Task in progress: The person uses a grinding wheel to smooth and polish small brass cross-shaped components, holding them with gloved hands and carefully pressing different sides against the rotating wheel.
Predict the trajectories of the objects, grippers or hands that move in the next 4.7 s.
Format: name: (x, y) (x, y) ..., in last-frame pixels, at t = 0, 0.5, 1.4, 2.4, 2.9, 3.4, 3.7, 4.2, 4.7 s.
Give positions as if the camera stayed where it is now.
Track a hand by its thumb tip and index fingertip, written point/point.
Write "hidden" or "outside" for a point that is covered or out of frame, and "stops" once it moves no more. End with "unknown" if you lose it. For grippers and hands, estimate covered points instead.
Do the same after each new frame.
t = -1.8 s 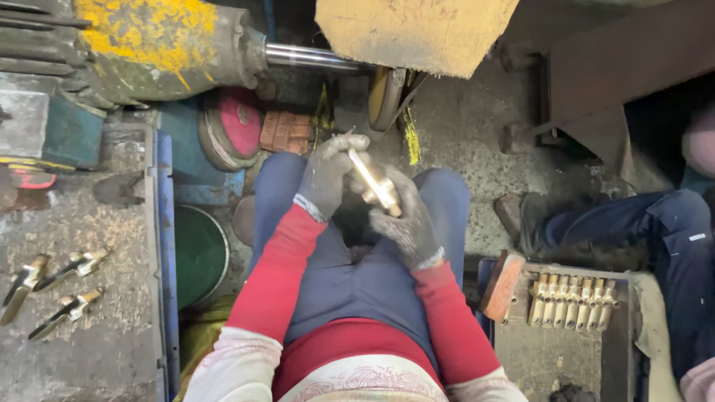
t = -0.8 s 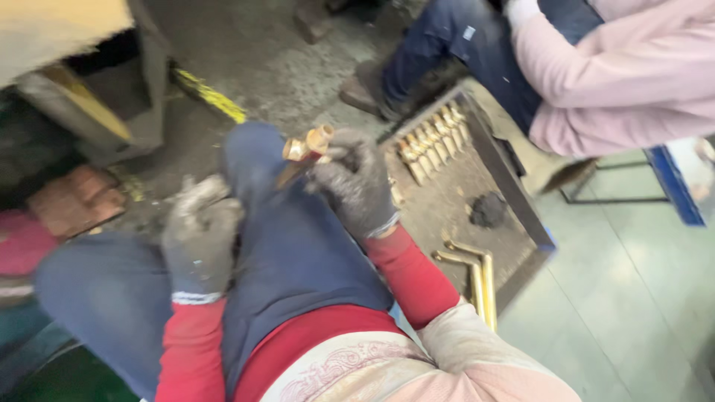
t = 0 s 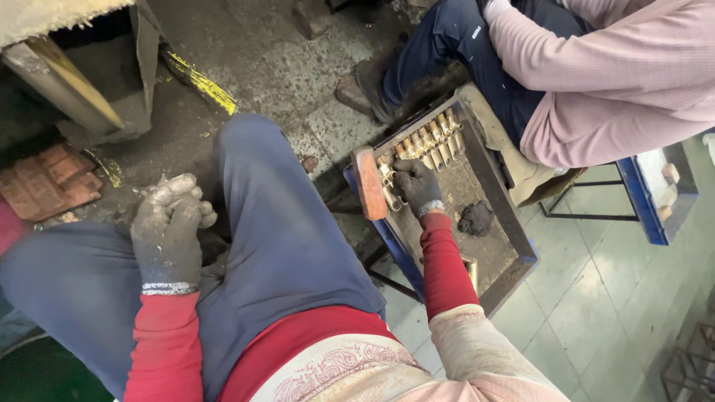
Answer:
brass cross-shaped component: (388, 173) (394, 171) (388, 197) stops
orange polishing compound bar: (369, 183) (369, 183) (313, 174) (181, 145) (274, 168) (346, 185) (383, 193) stops
brass cross-shaped component: outside outside outside outside outside outside outside outside (59, 241)
left hand: (192, 200)/(191, 182) (196, 196)/(197, 183) (203, 187)/(207, 167) (128, 142)/(124, 125) outside (44, 283)/(42, 282) outside outside (5, 263)/outside
right hand: (398, 175)/(396, 168) (400, 181)/(406, 190) (296, 187)/(311, 135) (148, 131)/(137, 107) (275, 105)/(290, 79) (305, 128)/(236, 109) (274, 106)/(164, 102) (131, 84)/(128, 93) (164, 134)/(152, 165)

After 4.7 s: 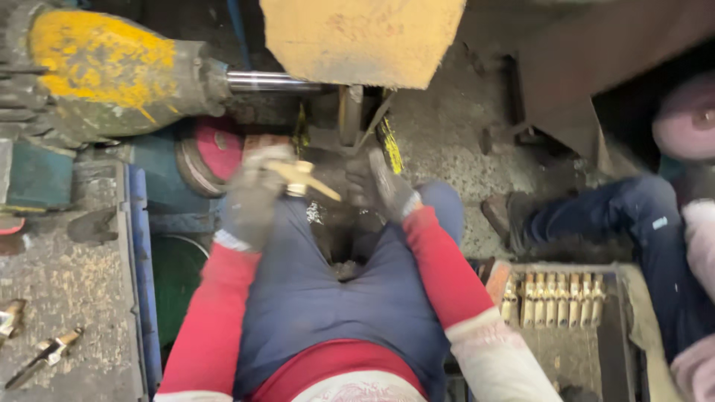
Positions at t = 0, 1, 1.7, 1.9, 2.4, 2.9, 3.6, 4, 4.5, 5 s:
brass cross-shaped component: (299, 179) (340, 169) (331, 181) (330, 189) (358, 168) (356, 183) (365, 172) (346, 170) (337, 157) (339, 160)
left hand: (277, 173)/(283, 156) (329, 144)/(329, 149) (320, 157)/(323, 166) (325, 162)/(340, 180) (368, 193)/(359, 196) (363, 193)/(356, 194) (371, 190)/(367, 197) (323, 150)/(329, 147) (310, 133)/(320, 128) (312, 136)/(318, 131)
right hand: (376, 154)/(346, 167) (323, 186)/(322, 187) (329, 197)/(329, 199) (348, 187)/(343, 189) (374, 143)/(371, 134) (360, 170)/(365, 153) (374, 171)/(375, 155) (374, 170)/(369, 159) (355, 174)/(355, 173) (366, 164)/(360, 168)

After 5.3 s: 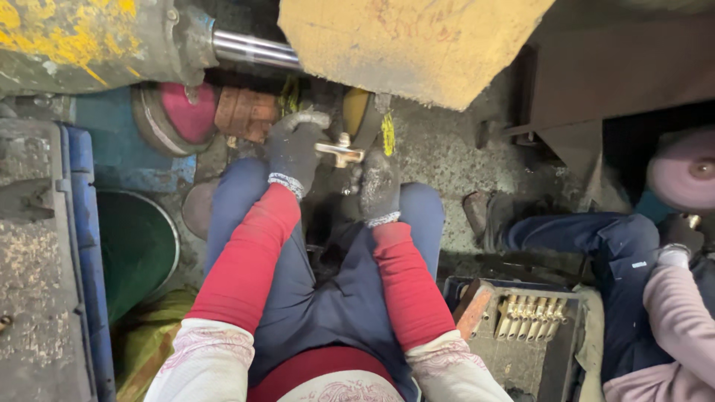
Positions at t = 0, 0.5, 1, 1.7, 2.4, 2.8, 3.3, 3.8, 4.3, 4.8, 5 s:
brass cross-shaped component: (341, 151) (341, 153) (366, 204) (368, 161) (365, 161) (364, 161) (367, 159) (364, 157) (369, 165) (362, 159) (361, 160)
left hand: (315, 128)/(324, 123) (325, 146)/(334, 147) (356, 170)/(355, 178) (358, 173)/(353, 163) (355, 165)/(347, 163) (354, 164)/(348, 169) (352, 161)/(345, 158) (354, 158)/(351, 165) (370, 183)/(361, 168) (358, 165)/(352, 159) (352, 163)/(350, 163)
right hand: (374, 156)/(366, 162) (375, 141)/(355, 149) (390, 172)/(361, 193) (385, 156)/(384, 147) (380, 161)/(379, 148) (370, 169)/(379, 158) (392, 159)/(389, 155) (372, 169)/(378, 160) (383, 153)/(379, 140) (380, 162)/(381, 156) (382, 162)/(383, 159)

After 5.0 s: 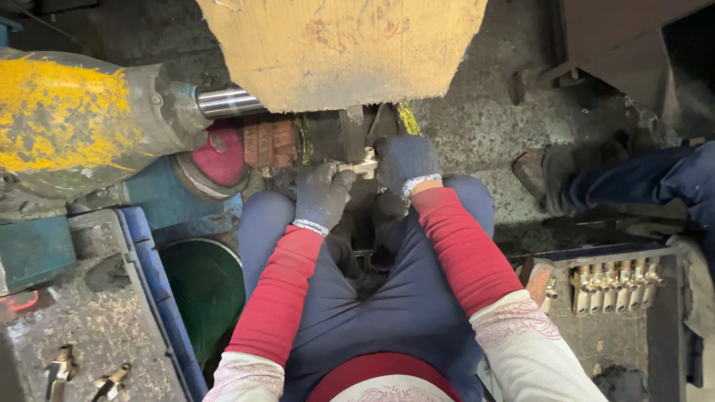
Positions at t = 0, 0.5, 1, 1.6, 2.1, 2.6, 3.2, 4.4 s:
brass cross-shaped component: (361, 166) (362, 161) (370, 167) (385, 172) (352, 164) (322, 187) (330, 175) (377, 213)
left hand: (349, 173)/(349, 173) (345, 160)/(351, 166) (336, 148)/(357, 159) (372, 168)/(363, 160) (307, 138)/(333, 146) (339, 201)/(319, 173) (350, 178)/(321, 161) (355, 189)/(366, 179)
right hand: (384, 162)/(386, 158) (375, 163)/(382, 155) (373, 186)/(370, 174) (368, 177)/(368, 169) (362, 175)/(357, 169) (358, 182)/(340, 179) (338, 186)/(339, 172) (378, 193)/(361, 193)

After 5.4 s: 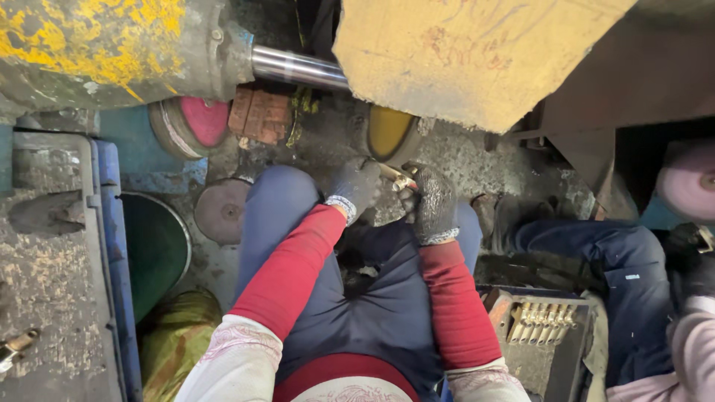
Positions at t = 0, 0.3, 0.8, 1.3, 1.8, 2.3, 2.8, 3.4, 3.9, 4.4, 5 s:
brass cross-shaped component: (398, 178) (394, 175) (369, 167) (354, 181) (347, 177) (354, 175) (382, 207) (375, 182) (370, 172) (375, 203) (398, 263)
left hand: (377, 166)/(380, 172) (372, 162)/(377, 168) (356, 161)/(359, 165) (366, 197)/(359, 192) (367, 179)/(358, 172) (370, 177)/(360, 173) (353, 183)/(370, 170) (366, 178)/(367, 175) (357, 153)/(356, 156) (348, 162)/(363, 146) (369, 233)/(383, 213)
right hand: (423, 170)/(406, 167) (419, 164)/(406, 171) (397, 156)/(380, 170) (389, 146)/(346, 162) (378, 153)/(333, 160) (373, 152)/(339, 158) (412, 224)/(399, 195) (365, 199)/(370, 183) (364, 177)/(368, 174) (366, 237)/(378, 204) (391, 295)/(409, 242)

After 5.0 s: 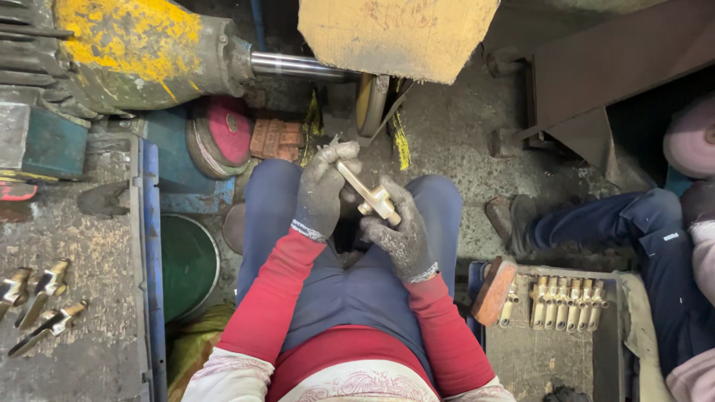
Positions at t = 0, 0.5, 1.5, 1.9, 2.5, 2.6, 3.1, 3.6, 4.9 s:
brass cross-shaped component: (372, 197) (369, 188) (374, 166) (371, 168) (368, 169) (368, 170) (366, 167) (372, 166) (373, 164)
left hand: (343, 168)/(353, 151) (344, 157)/(355, 144) (366, 180)/(366, 184) (366, 181)/(364, 186) (365, 180)/(359, 186) (365, 180)/(359, 184) (369, 168)/(363, 164) (374, 174)/(367, 165) (376, 162)/(366, 159)
right hand: (368, 225)/(382, 182) (363, 228)/(382, 174) (360, 177)/(356, 167) (357, 179)/(356, 169) (357, 181)/(353, 169) (355, 183)/(350, 173) (353, 182)/(351, 174) (381, 155)/(363, 161) (371, 165)/(364, 167)

